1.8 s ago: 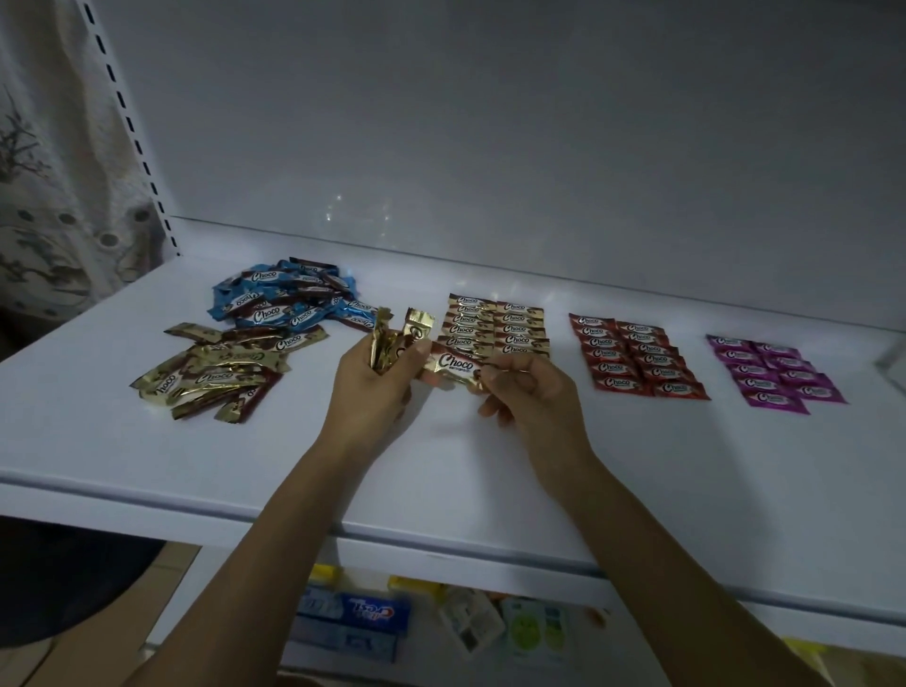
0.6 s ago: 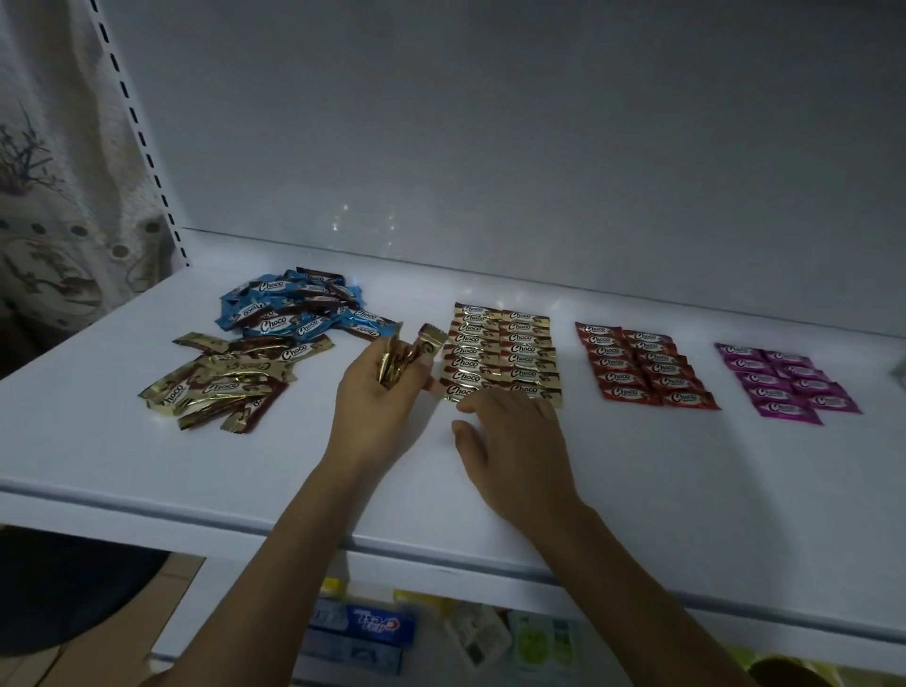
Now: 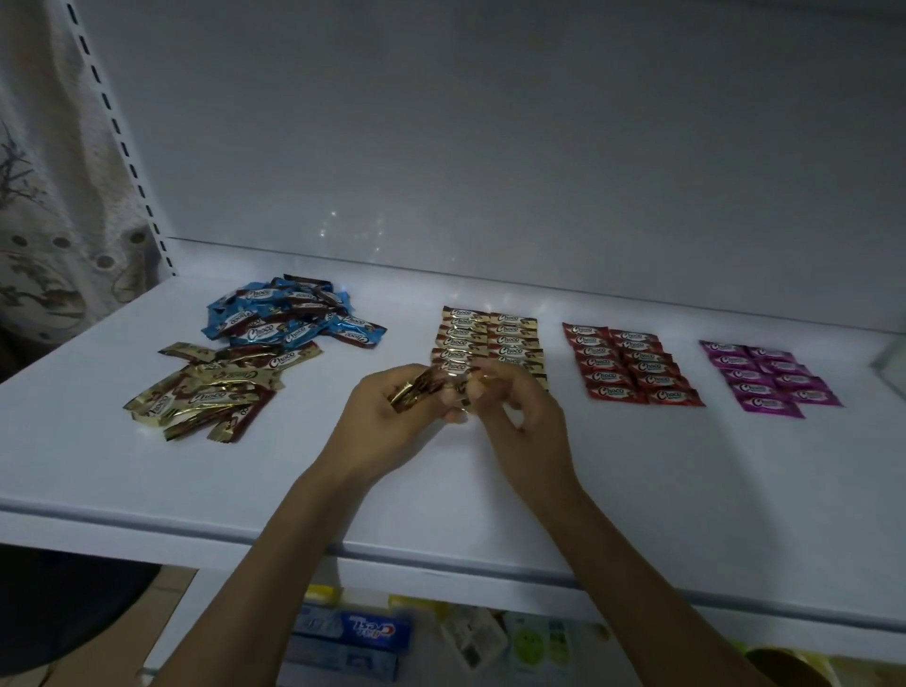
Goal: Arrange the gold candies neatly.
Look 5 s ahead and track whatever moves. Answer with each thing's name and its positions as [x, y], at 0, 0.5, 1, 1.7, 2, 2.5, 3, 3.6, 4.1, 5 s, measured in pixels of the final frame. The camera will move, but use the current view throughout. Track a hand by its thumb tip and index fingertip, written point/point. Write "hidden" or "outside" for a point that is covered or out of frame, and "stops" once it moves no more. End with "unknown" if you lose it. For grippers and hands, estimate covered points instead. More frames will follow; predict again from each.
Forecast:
small bunch of gold candies: [412, 391] [404, 375] [403, 379] [402, 374] [401, 375] [418, 390] [449, 422] [450, 424] [438, 394] [396, 374]
gold Choco candy: [456, 382] [511, 386] [514, 390] [482, 401] [544, 408] [516, 420] [507, 412] [506, 409] hidden hidden
left hand: [449, 390]/[456, 395] [433, 366]/[418, 397] [437, 375]/[436, 388] [437, 368]/[447, 390] [435, 373]/[439, 389] [439, 387]/[435, 401] [460, 425]/[451, 402] [463, 422]/[455, 400] [449, 397]/[456, 398] [424, 371]/[442, 405]
right hand: [470, 383]/[467, 367] [538, 385]/[536, 374] [534, 403]/[538, 397] [507, 417]/[501, 408] [535, 420]/[548, 435] [521, 430]/[522, 430] [515, 437]/[505, 423] [512, 437]/[504, 423] [513, 397]/[506, 384] [494, 384]/[486, 384]

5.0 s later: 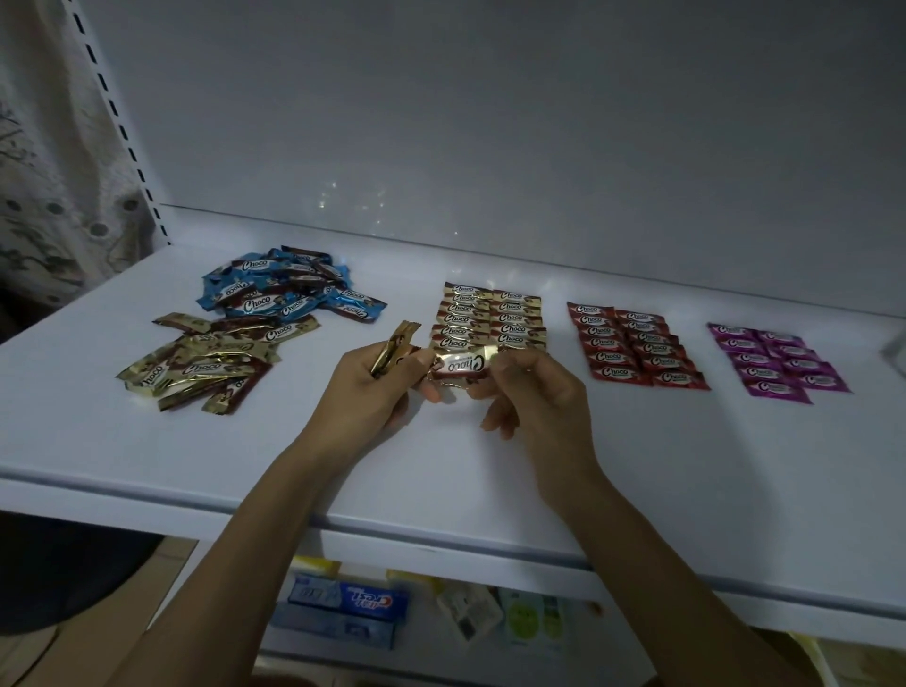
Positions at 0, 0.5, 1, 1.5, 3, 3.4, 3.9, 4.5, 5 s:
small bunch of gold candies: [395, 348] [383, 342] [407, 373] [396, 356] [454, 386] [459, 403] [417, 340] [457, 392] [457, 391]
gold Choco candy: [463, 363] [485, 380] [467, 389] [449, 399] hidden hidden [452, 391] stops
gold Choco candy: hidden hidden hidden hidden [512, 393] [539, 395] [536, 382] [520, 418] [520, 396]
left hand: [424, 346]/[441, 381] [402, 334]/[422, 354] [437, 380]/[422, 398] [412, 352]/[409, 372] [490, 384]/[494, 413] [510, 394]/[502, 426] [418, 342]/[451, 366] [467, 379]/[460, 390] [469, 376]/[458, 380]
right hand: [495, 361]/[487, 361] [480, 382]/[475, 375] [454, 402]/[463, 376] [480, 404]/[469, 385] [534, 390]/[528, 417] [519, 411]/[526, 395] [536, 398]/[536, 370] [540, 410]/[526, 393] [524, 403]/[522, 387]

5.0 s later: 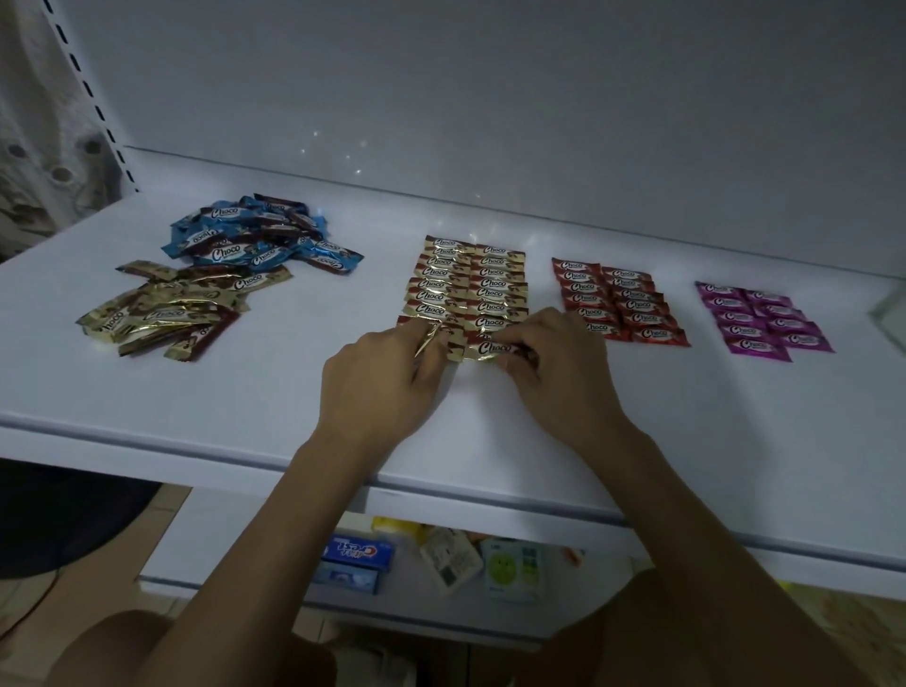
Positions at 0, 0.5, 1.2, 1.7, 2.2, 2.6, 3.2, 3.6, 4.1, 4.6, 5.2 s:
small bunch of gold candies: [428, 341] [432, 343] [447, 346] hidden hidden hidden hidden hidden hidden hidden hidden
gold Choco candy: [494, 348] [476, 357] [487, 357] [488, 358] hidden hidden hidden hidden hidden hidden hidden
gold Choco candy: hidden hidden hidden [488, 325] [449, 344] [446, 359] [422, 360] [418, 362] [413, 360] hidden hidden
gold Choco candy: hidden hidden hidden hidden hidden hidden hidden hidden hidden [456, 353] [485, 363]
left hand: [439, 325]/[430, 331] [442, 331]/[423, 350] [453, 349]/[453, 328] [427, 303]/[444, 357] [414, 328]/[423, 306] [417, 336]/[429, 328] [361, 318]/[378, 323] [396, 334]/[382, 334] [339, 275]/[370, 272] [434, 281]/[469, 261] [443, 361]/[448, 338]
right hand: [497, 356]/[496, 340] [493, 364]/[494, 354] [490, 353]/[494, 323] [520, 332]/[521, 363] [495, 349]/[473, 324] [453, 364]/[468, 350] [428, 370]/[437, 352] [433, 365]/[438, 362] [437, 343]/[444, 348] [463, 373]/[471, 351] [506, 372]/[496, 332]

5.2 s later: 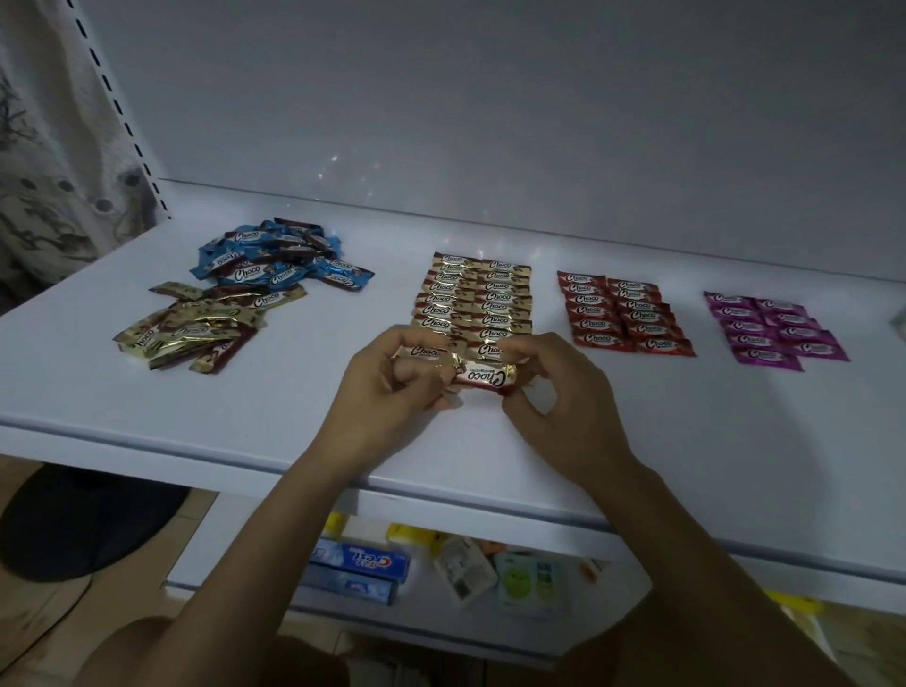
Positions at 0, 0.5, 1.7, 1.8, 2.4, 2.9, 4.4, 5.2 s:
large bunch of gold candies: [197, 327] [197, 327] [197, 327] [197, 327] [197, 327] [197, 327] [228, 322] [221, 330]
left hand: [443, 372]/[449, 350] [461, 380]/[458, 383] [459, 375]/[463, 371] [456, 371]/[456, 369] [436, 392]/[443, 385] [413, 364]/[418, 343] [235, 340]/[224, 284] [231, 337]/[243, 313]
right hand: [504, 382]/[495, 344] [511, 353]/[505, 363] [479, 395]/[485, 368] [490, 390]/[494, 365] [477, 399]/[475, 385] [453, 380]/[454, 364] [242, 323]/[245, 300] [234, 320]/[236, 298]

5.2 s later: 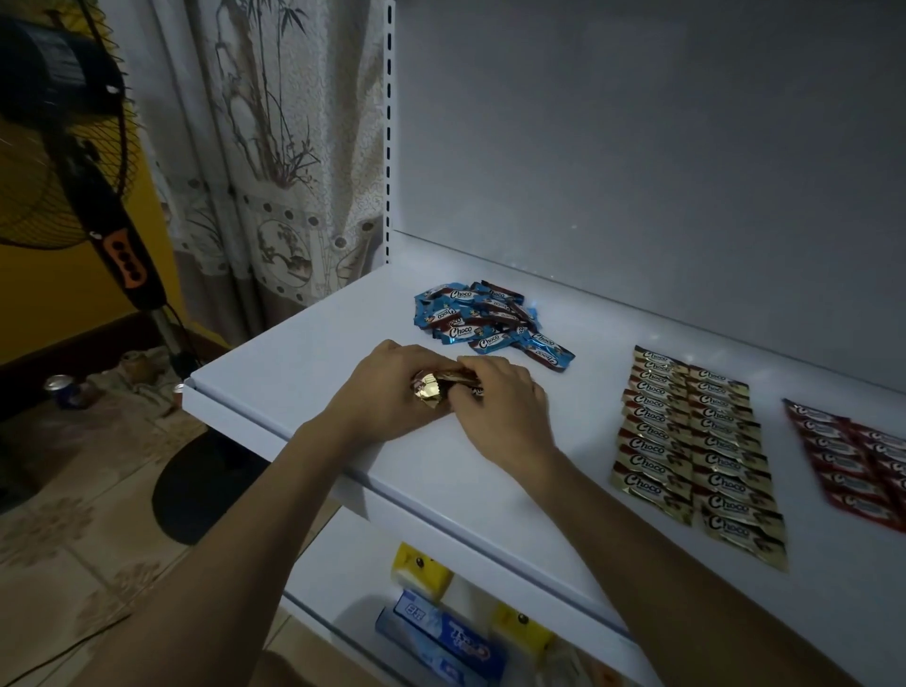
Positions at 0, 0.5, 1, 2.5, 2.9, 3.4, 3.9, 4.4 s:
large bunch of gold candies: [442, 385] [440, 379] [432, 372] [433, 379] [416, 353] [370, 321] [369, 305] [445, 352]
left hand: [461, 399]/[464, 373] [459, 393]/[450, 353] [447, 381]/[443, 352] [461, 393]/[442, 343] [432, 351]/[423, 347] [377, 329]/[384, 319] [383, 306]/[392, 316] [487, 337]/[479, 358]
right hand: [459, 380]/[457, 356] [476, 376]/[479, 350] [448, 392]/[456, 342] [481, 361]/[486, 346] [488, 356]/[492, 346] [474, 385]/[477, 364] [481, 362]/[482, 348] [537, 357]/[526, 342]

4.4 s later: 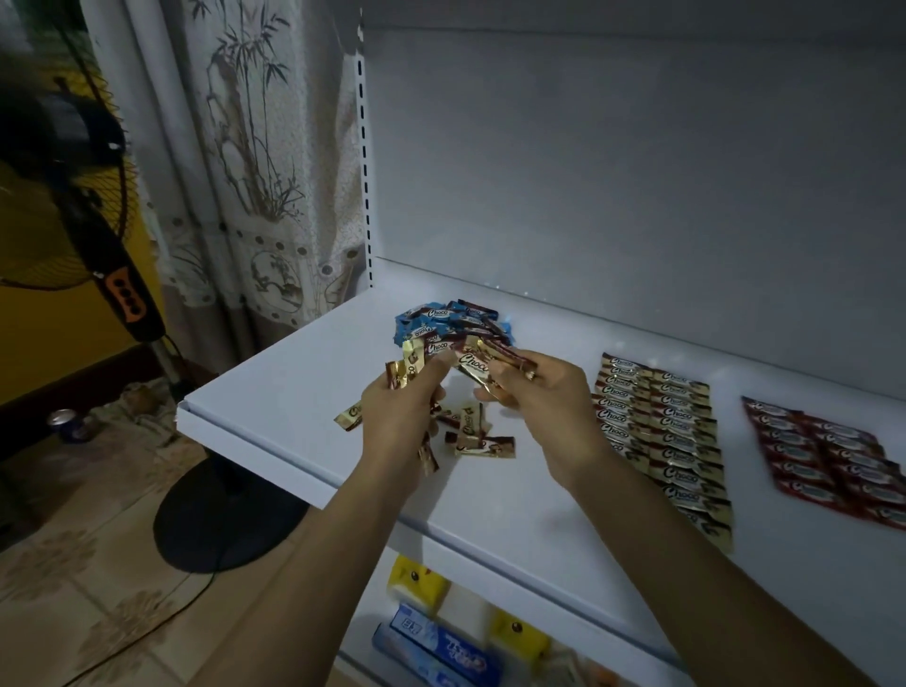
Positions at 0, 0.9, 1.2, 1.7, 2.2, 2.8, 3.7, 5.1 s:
large bunch of gold candies: [412, 365] [506, 434] [517, 439] [571, 462] [569, 461] [614, 460] [647, 477] [601, 522]
gold Choco candy: [476, 370] [568, 461] [590, 474] [611, 505] [612, 504] hidden hidden hidden
gold Choco candy: [507, 356] [633, 481] [654, 482] [655, 489] [653, 477] [714, 507] [710, 520] hidden
left hand: [449, 351]/[442, 370] [543, 431]/[550, 449] [551, 443]/[546, 459] [595, 478]/[568, 491] [590, 474]/[563, 482] [652, 459]/[649, 488] [678, 488]/[685, 501] [662, 581]/[623, 528]
right hand: [495, 366]/[485, 353] [616, 478]/[610, 449] [631, 494]/[642, 452] [638, 510]/[642, 458] [645, 498]/[653, 444] [713, 505]/[721, 494] [711, 532]/[705, 504] [627, 529]/[624, 497]

